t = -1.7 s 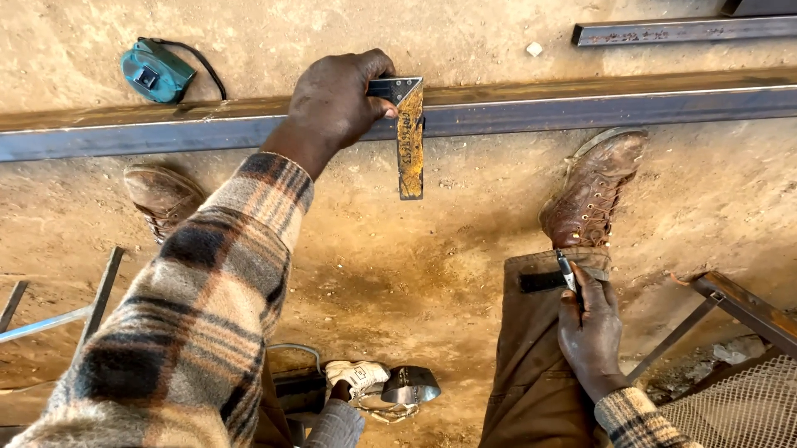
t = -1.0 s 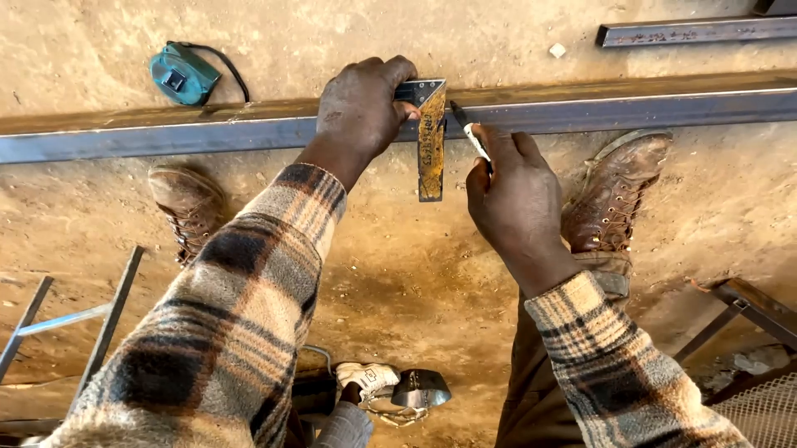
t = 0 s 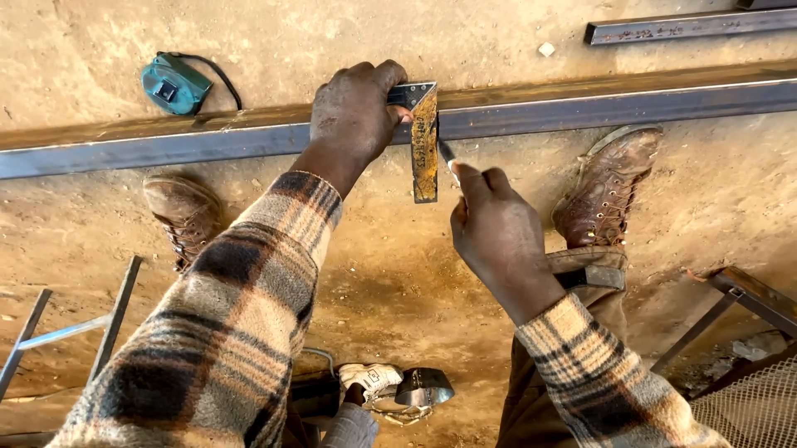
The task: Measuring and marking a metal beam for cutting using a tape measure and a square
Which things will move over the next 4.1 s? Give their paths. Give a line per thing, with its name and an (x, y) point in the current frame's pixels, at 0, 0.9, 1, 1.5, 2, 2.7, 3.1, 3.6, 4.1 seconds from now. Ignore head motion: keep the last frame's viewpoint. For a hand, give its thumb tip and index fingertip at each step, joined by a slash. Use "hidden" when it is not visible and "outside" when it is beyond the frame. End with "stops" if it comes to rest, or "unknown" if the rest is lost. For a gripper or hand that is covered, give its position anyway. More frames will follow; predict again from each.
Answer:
try square with rusty yellow blade: (423, 128) (425, 129) (423, 129) (428, 248) (584, 269) (571, 328) (587, 398) (552, 342) (544, 321)
black and white marker pen: (456, 174) (460, 202) (463, 198) (457, 273) (584, 312) (574, 354) (592, 442) (559, 374) (550, 353)
long rectangular steel beam: (441, 118) (441, 118) (441, 118) (441, 118) (438, 122) (443, 119) (455, 187) (449, 181) (445, 200)
left hand: (409, 118)/(401, 86) (409, 119)/(400, 89) (407, 121)/(397, 93) (404, 237)/(386, 206) (307, 145)/(316, 114) (298, 158)/(291, 129) (298, 228)/(306, 203) (285, 190)/(291, 160) (303, 226)/(303, 182)
right hand: (467, 206)/(460, 163) (469, 233)/(464, 192) (475, 226)/(475, 183) (444, 288)/(449, 282) (574, 318)/(581, 319) (566, 366)/(566, 374) (558, 366)/(554, 381) (545, 366)/(545, 376) (536, 359)/(536, 374)

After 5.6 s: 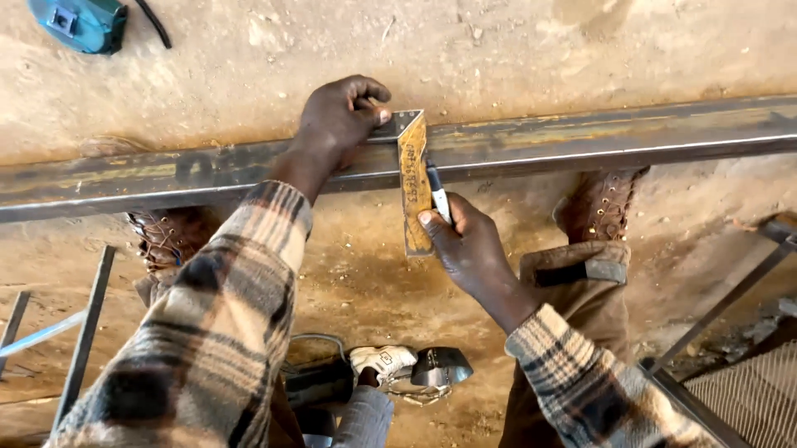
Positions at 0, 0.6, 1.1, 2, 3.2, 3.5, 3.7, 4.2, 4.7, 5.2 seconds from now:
try square with rusty yellow blade: (413, 164) (398, 139) (410, 148) stops
black and white marker pen: (441, 203) (522, 151) (520, 161) (522, 164) (521, 161) (520, 163) (519, 153) (511, 128) (499, 130) (505, 125)
left hand: (388, 118)/(389, 102) (360, 86)/(352, 99) (383, 100)/(381, 105) (392, 126)/(383, 97) (398, 126)/(386, 95) (416, 141)/(390, 95) (417, 140)/(389, 93) (411, 136)/(388, 91) (402, 122)/(387, 94) (400, 120)/(389, 93)
right hand: (423, 213)/(423, 215) (507, 161)/(517, 146) (508, 161)/(515, 145) (512, 163)/(523, 134) (512, 163)/(516, 137) (509, 159)/(511, 145) (511, 160)/(519, 139) (526, 142)/(520, 91) (475, 124)/(465, 109) (490, 118)/(483, 107)

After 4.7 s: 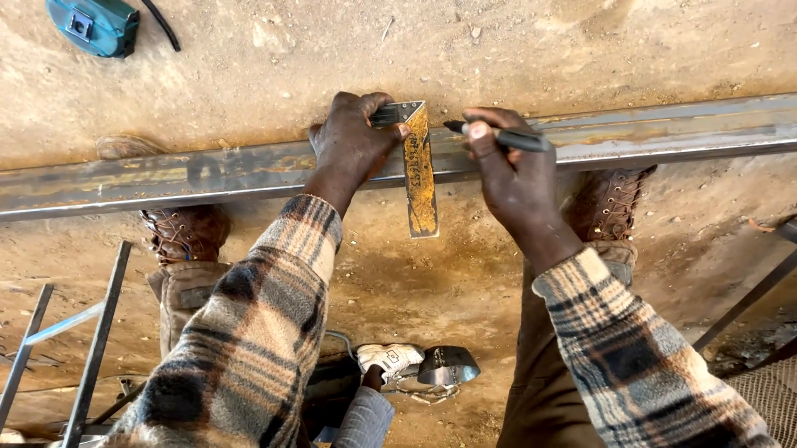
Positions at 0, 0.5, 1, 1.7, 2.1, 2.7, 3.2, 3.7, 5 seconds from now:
try square with rusty yellow blade: (417, 153) (417, 152) (419, 152) (420, 152) (420, 154) (423, 154) (422, 154) (419, 159) (502, 145)
black and white marker pen: (498, 136) (505, 131) (476, 135) (470, 149) (481, 173) (470, 128) (476, 190) (470, 204) (540, 202)
left hand: (406, 128)/(392, 101) (405, 126)/(394, 100) (407, 129)/(394, 99) (409, 130)/(394, 101) (407, 131)/(395, 103) (414, 131)/(395, 100) (407, 132)/(394, 102) (409, 138)/(390, 103) (349, 177)/(357, 128)
right hand: (474, 130)/(465, 115) (490, 125)/(483, 113) (455, 136)/(455, 117) (450, 157)/(446, 150) (460, 180)/(456, 180) (450, 133)/(447, 123) (456, 196)/(451, 192) (456, 211)/(446, 195) (510, 209)/(534, 202)

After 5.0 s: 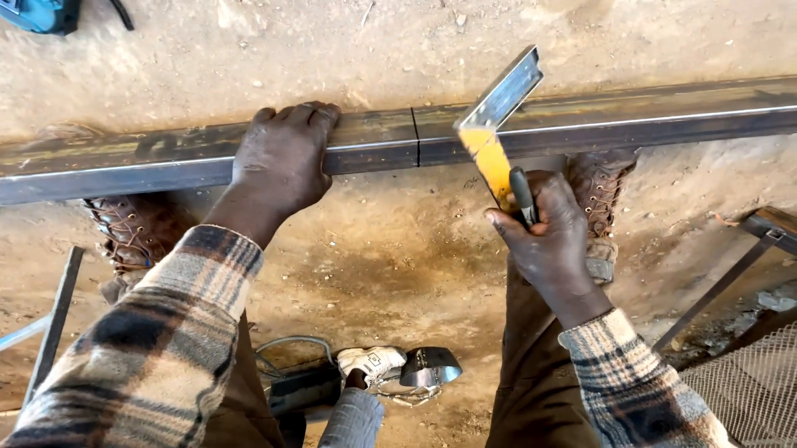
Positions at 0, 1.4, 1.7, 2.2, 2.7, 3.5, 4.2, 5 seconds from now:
try square with rusty yellow blade: (483, 139) (449, 145) stops
black and white marker pen: (523, 199) (531, 181) (467, 228) (430, 218) (424, 198) (463, 236) (421, 201) (499, 212)
long rectangular steel beam: (416, 137) (398, 149) stops
left hand: (322, 173)/(330, 120) (439, 135)/(437, 118) (446, 134)/(442, 119) (442, 136)/(445, 121) (437, 133)/(447, 116) (437, 135)/(442, 117) stops
right hand: (492, 207)/(517, 199) (516, 182)/(506, 175) (455, 239)/(451, 220) (417, 261)/(421, 210) (413, 233)/(411, 201) (447, 259)/(455, 229) (411, 231)/(407, 201) (458, 237)/(480, 217)

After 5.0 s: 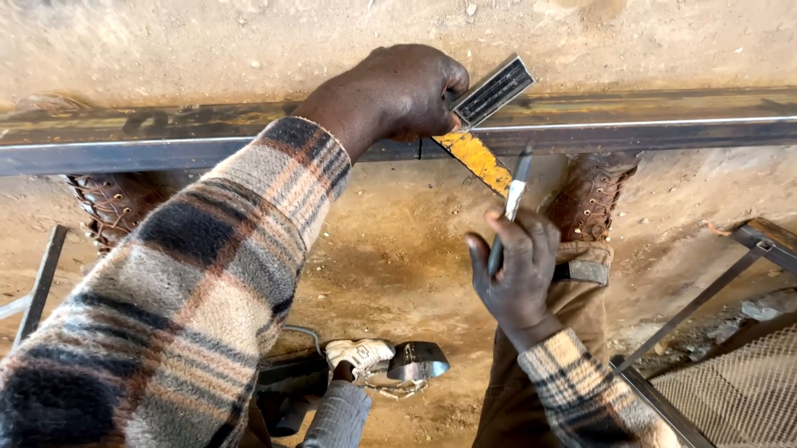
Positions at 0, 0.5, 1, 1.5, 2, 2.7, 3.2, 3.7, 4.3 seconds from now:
try square with rusty yellow blade: (461, 143) (442, 193) (522, 189) (496, 225) (445, 200) (410, 80) (394, 136) (391, 119) (425, 108)
black and white marker pen: (511, 208) (502, 190) (568, 200) (541, 232) (487, 204) (544, 169) (600, 133) (564, 65) (564, 65)
long rectangular steel beam: (420, 144) (420, 144) (421, 125) (430, 112) (425, 113) (453, 101) (453, 101) (447, 97) (452, 101)
left hand: (452, 127)/(454, 115) (424, 185)/(412, 148) (318, 147)/(321, 116) (347, 148)/(324, 100) (359, 141)/(336, 82) (385, 84)/(359, 50) (369, 135)/(343, 95) (368, 139)/(340, 78) (414, 81)/(392, 47)
right hand: (468, 232)/(492, 212) (469, 220)/(487, 197) (520, 228)/(546, 207) (505, 263)/(523, 249) (463, 236)/(473, 213) (504, 198)/(521, 176) (551, 165)/(572, 140) (517, 116)/(536, 93) (513, 117)/(538, 91)

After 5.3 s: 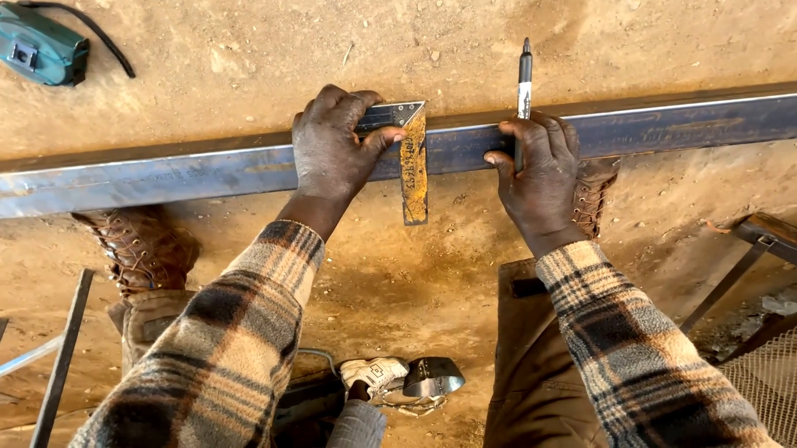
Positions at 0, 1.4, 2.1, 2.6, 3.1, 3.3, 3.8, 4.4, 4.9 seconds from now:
try square with rusty yellow blade: (412, 147) (412, 149) (411, 151) (413, 148) (417, 157) (419, 152) (401, 240) (403, 338) (388, 360)
black and white marker pen: (523, 103) (509, 127) (449, 220) (449, 186) (459, 239) (459, 243) (451, 261) (437, 363) (426, 381)
long rectangular steel beam: (430, 148) (431, 148) (431, 148) (431, 148) (431, 148) (431, 148) (431, 148) (439, 155) (436, 166)
left hand: (403, 129)/(381, 97) (401, 130)/(375, 102) (401, 128)/(374, 101) (407, 130)/(372, 106) (398, 125)/(374, 127) (415, 130)/(382, 98) (391, 240)/(378, 228) (347, 197)/(317, 160) (354, 205)/(311, 158)
right hand: (485, 150)/(503, 127) (485, 163)/(491, 139) (455, 244)/(447, 214) (450, 212)/(452, 170) (462, 257)/(457, 227) (457, 270)/(452, 231) (429, 267)/(436, 230) (405, 368)/(403, 362) (398, 382)/(402, 375)

